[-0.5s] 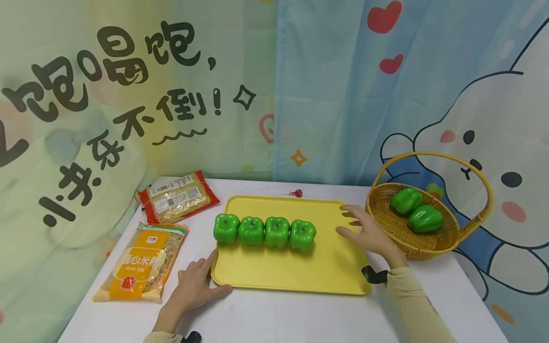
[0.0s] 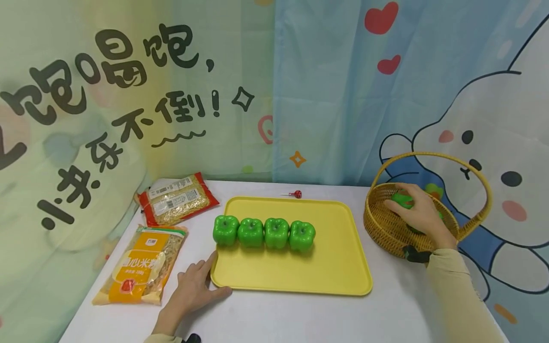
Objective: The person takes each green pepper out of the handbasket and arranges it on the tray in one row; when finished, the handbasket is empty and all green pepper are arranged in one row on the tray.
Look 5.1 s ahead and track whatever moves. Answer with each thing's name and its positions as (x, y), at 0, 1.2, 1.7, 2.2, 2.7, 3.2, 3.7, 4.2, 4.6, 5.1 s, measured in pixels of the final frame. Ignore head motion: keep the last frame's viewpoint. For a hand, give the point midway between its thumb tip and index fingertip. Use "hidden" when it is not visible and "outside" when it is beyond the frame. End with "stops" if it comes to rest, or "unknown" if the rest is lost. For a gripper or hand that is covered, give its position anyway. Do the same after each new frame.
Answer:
green bell pepper: (404, 201) (404, 201) (407, 201) (403, 199) (406, 199) (408, 196) (408, 197) (381, 202) (354, 202) (340, 210)
right hand: (392, 194) (426, 197) (415, 195) (408, 192) (410, 191) (413, 189) (415, 197) (386, 202) (363, 204) (343, 208)

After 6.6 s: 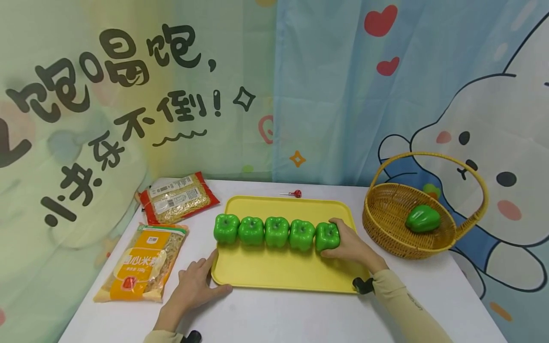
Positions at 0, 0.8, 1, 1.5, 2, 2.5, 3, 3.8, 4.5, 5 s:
green bell pepper: (423, 219) (423, 219) (423, 219) (423, 219) (422, 218) (419, 217) (415, 213) (400, 200) (386, 201) (387, 205)
right hand: (331, 233) (353, 219) (380, 203) (418, 193) (423, 194) (416, 206) (414, 211) (400, 199) (384, 202) (383, 193)

